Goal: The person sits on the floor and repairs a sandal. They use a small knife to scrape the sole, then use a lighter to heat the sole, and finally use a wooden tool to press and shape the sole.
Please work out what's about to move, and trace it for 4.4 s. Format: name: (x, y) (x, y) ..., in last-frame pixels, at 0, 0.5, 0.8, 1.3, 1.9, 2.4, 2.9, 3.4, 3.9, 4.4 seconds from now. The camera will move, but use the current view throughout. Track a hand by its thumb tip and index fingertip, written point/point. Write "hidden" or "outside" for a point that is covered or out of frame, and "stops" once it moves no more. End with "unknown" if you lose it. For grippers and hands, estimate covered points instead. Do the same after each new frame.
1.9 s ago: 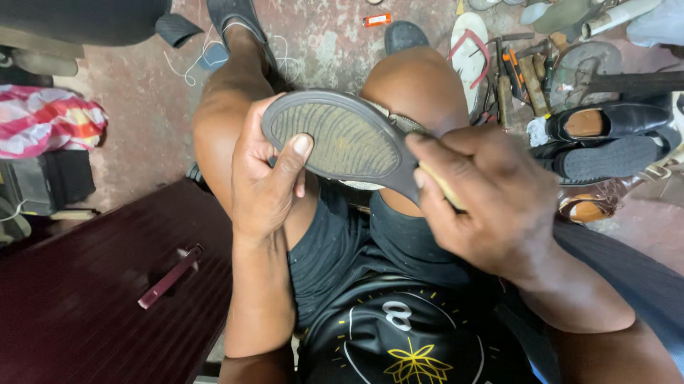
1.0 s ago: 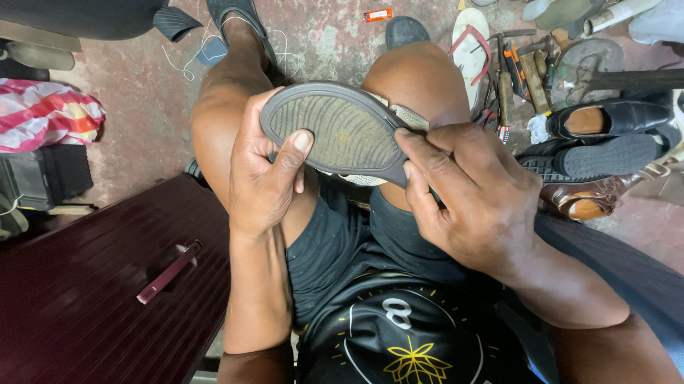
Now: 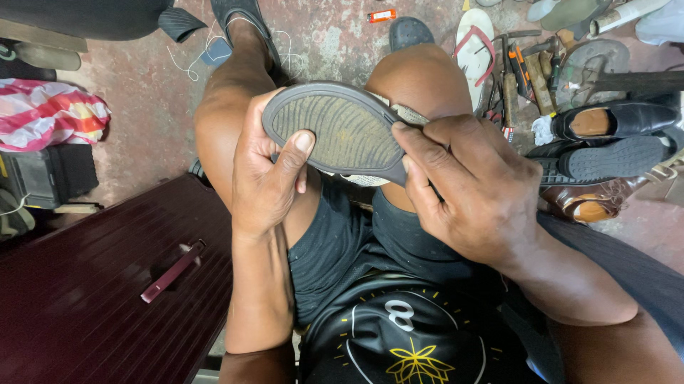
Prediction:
heeled sandal with gray ridged sole: (353, 138) (353, 137) (352, 136) (351, 136) (350, 135) (349, 137) (361, 171) (363, 169) (364, 169) (382, 188)
small wooden-handled knife: hidden hidden hidden hidden hidden hidden (424, 192) (421, 186) (421, 183) (452, 158)
left hand: (307, 131)/(298, 94) (307, 131)/(298, 94) (308, 129)/(300, 95) (308, 129)/(300, 95) (307, 130)/(301, 95) (304, 132)/(300, 97) (319, 152)/(317, 120) (324, 149)/(321, 116) (326, 145)/(325, 114) (347, 168)/(350, 133)
right hand: (409, 157)/(399, 126) (404, 153)/(393, 121) (411, 155)/(401, 126) (406, 147)/(392, 119) (407, 145)/(391, 117) (406, 147)/(393, 119) (412, 185)/(405, 153) (410, 179)/(404, 148) (408, 174)/(404, 141) (439, 153)/(435, 118)

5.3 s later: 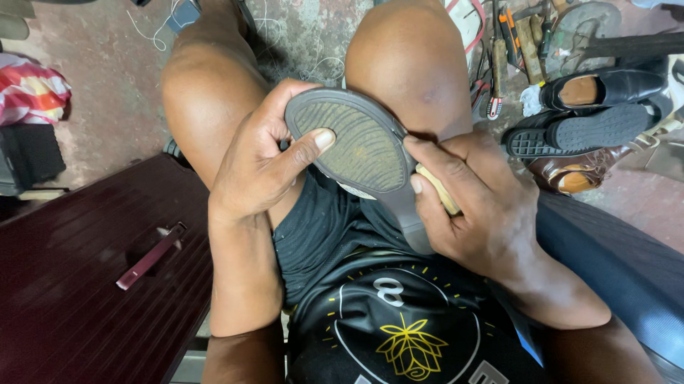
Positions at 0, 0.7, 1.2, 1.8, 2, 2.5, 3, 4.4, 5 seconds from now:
heeled sandal with gray ridged sole: (366, 160) (363, 160) (363, 158) (362, 158) (364, 159) (364, 160) (364, 157) (363, 157) (364, 174)
small wooden-handled knife: (427, 178) (422, 177) (421, 171) (419, 167) (418, 166) (416, 164) (413, 155) (408, 145) (412, 175)
left hand: (330, 138)/(332, 100) (329, 138)/(329, 101) (328, 135)/(328, 97) (328, 136)/(328, 98) (329, 137)/(328, 100) (330, 138)/(330, 101) (328, 135)/(330, 97) (328, 134)/(330, 97) (341, 153)/(350, 120)
right hand: (418, 176)/(414, 141) (413, 174)/(407, 138) (411, 166)/(406, 132) (407, 162)/(400, 126) (407, 162)/(398, 127) (405, 158)/(395, 122) (405, 154)/(396, 117) (398, 142)/(382, 103) (406, 171)/(398, 139)

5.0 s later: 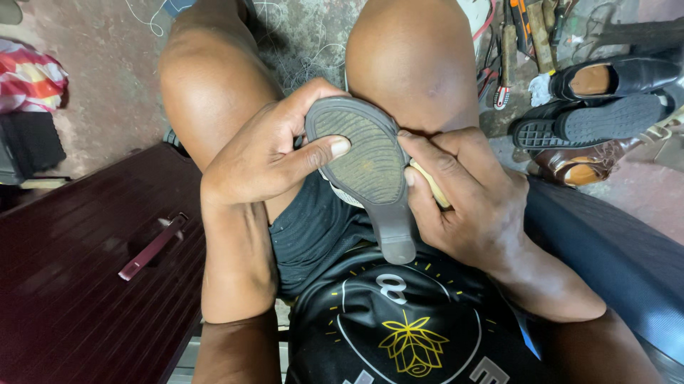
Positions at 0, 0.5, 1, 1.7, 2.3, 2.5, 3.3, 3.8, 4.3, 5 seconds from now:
small wooden-handled knife: (420, 173) (420, 169) (416, 164) (413, 158) (408, 155) (409, 155) (422, 170) (418, 165) (432, 155) (424, 171)
left hand: (345, 148)/(355, 114) (345, 149)/(357, 110) (343, 147)/(352, 109) (344, 146)/(353, 108) (339, 147)/(348, 108) (342, 147)/(351, 110) (359, 152)/(369, 125) (363, 151)/(373, 124) (364, 155)/(368, 135) (366, 157)/(371, 130)
right hand: (413, 168)/(405, 136) (410, 164)/(402, 130) (409, 163)/(400, 131) (403, 155)/(392, 122) (398, 151)/(387, 115) (401, 154)/(390, 119) (411, 166)/(404, 137) (404, 159)/(394, 130) (408, 154)/(410, 118) (410, 169)/(405, 139)

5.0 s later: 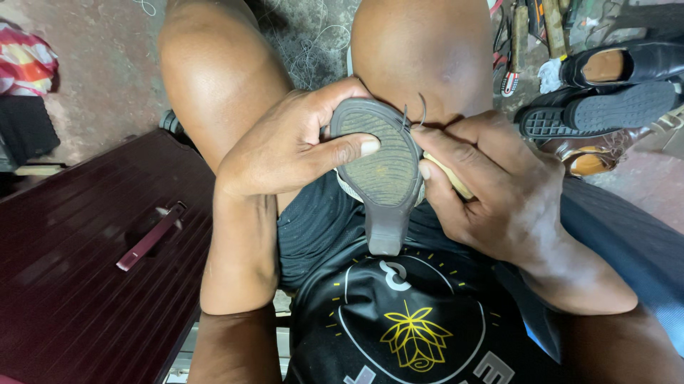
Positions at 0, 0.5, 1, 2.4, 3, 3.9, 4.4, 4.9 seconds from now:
heeled sandal with gray ridged sole: (381, 171) (381, 168) (341, 157) (397, 195) (382, 180) stops
small wooden-handled knife: (438, 165) (439, 163) (480, 177) (488, 199) (446, 177) (447, 186) (448, 183) (445, 180)
left hand: (375, 149)/(381, 119) (377, 147)/(385, 112) (331, 81)/(322, 47) (382, 162)/(377, 149) (376, 146)/(374, 122) (375, 147)/(370, 137) (376, 146)/(374, 134) (375, 146)/(374, 133)
right hand: (423, 163)/(419, 130) (424, 161)/(420, 126) (457, 192)/(461, 162) (469, 197)/(481, 164) (433, 174)/(435, 141) (432, 174)/(430, 142) (434, 171)/(431, 140) (430, 167)/(424, 135)

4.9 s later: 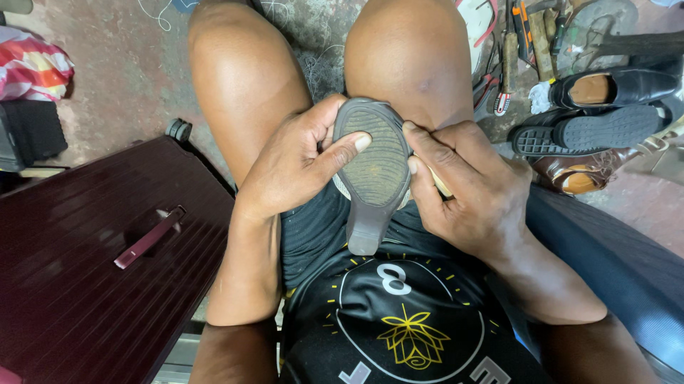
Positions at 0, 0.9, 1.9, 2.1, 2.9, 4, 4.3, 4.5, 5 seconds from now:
small wooden-handled knife: (430, 172) (428, 160) (444, 152) (433, 160) (430, 169) (436, 179) (435, 177) stops
left hand: (367, 140)/(367, 130) (368, 138)/(370, 125) (366, 148)/(370, 129) (365, 148)/(369, 122) (373, 151)/(379, 134) (374, 152)/(378, 137) (372, 151)/(379, 132) stops
right hand: (417, 161)/(411, 130) (416, 151)/(407, 120) (427, 151)/(426, 115) (421, 159)/(415, 128) (416, 161)/(412, 133) (422, 169)/(418, 139) (419, 165)/(416, 136) stops

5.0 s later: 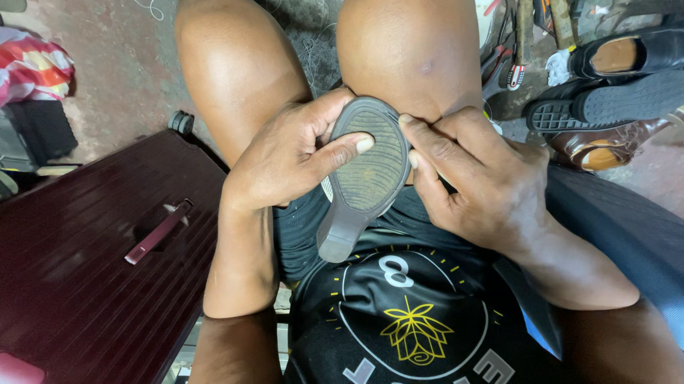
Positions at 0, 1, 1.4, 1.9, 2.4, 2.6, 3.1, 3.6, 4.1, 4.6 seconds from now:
heeled sandal with gray ridged sole: (367, 174) (365, 172) (360, 174) (370, 173) (361, 174) (361, 172) (339, 169) (336, 159) stops
small wooden-handled knife: (430, 165) hidden hidden (454, 158) (440, 154) (445, 153) (455, 151) (439, 142) stops
left hand: (367, 145)/(377, 123) (368, 142)/(381, 111) (368, 143)/(377, 114) (393, 146)/(386, 127) (384, 144)/(375, 127) (379, 142)/(376, 124) (369, 141)/(370, 118) (372, 124)/(368, 98) (374, 125)/(375, 99) (378, 126)/(384, 96)
right hand: (416, 154)/(410, 124) (415, 139)/(400, 108) (414, 139)/(396, 109) (443, 146)/(435, 119) (430, 137)/(417, 114) (427, 135)/(411, 112) (432, 139)/(421, 112) (424, 134)/(418, 104) (422, 127)/(414, 96) (421, 124)/(413, 95)

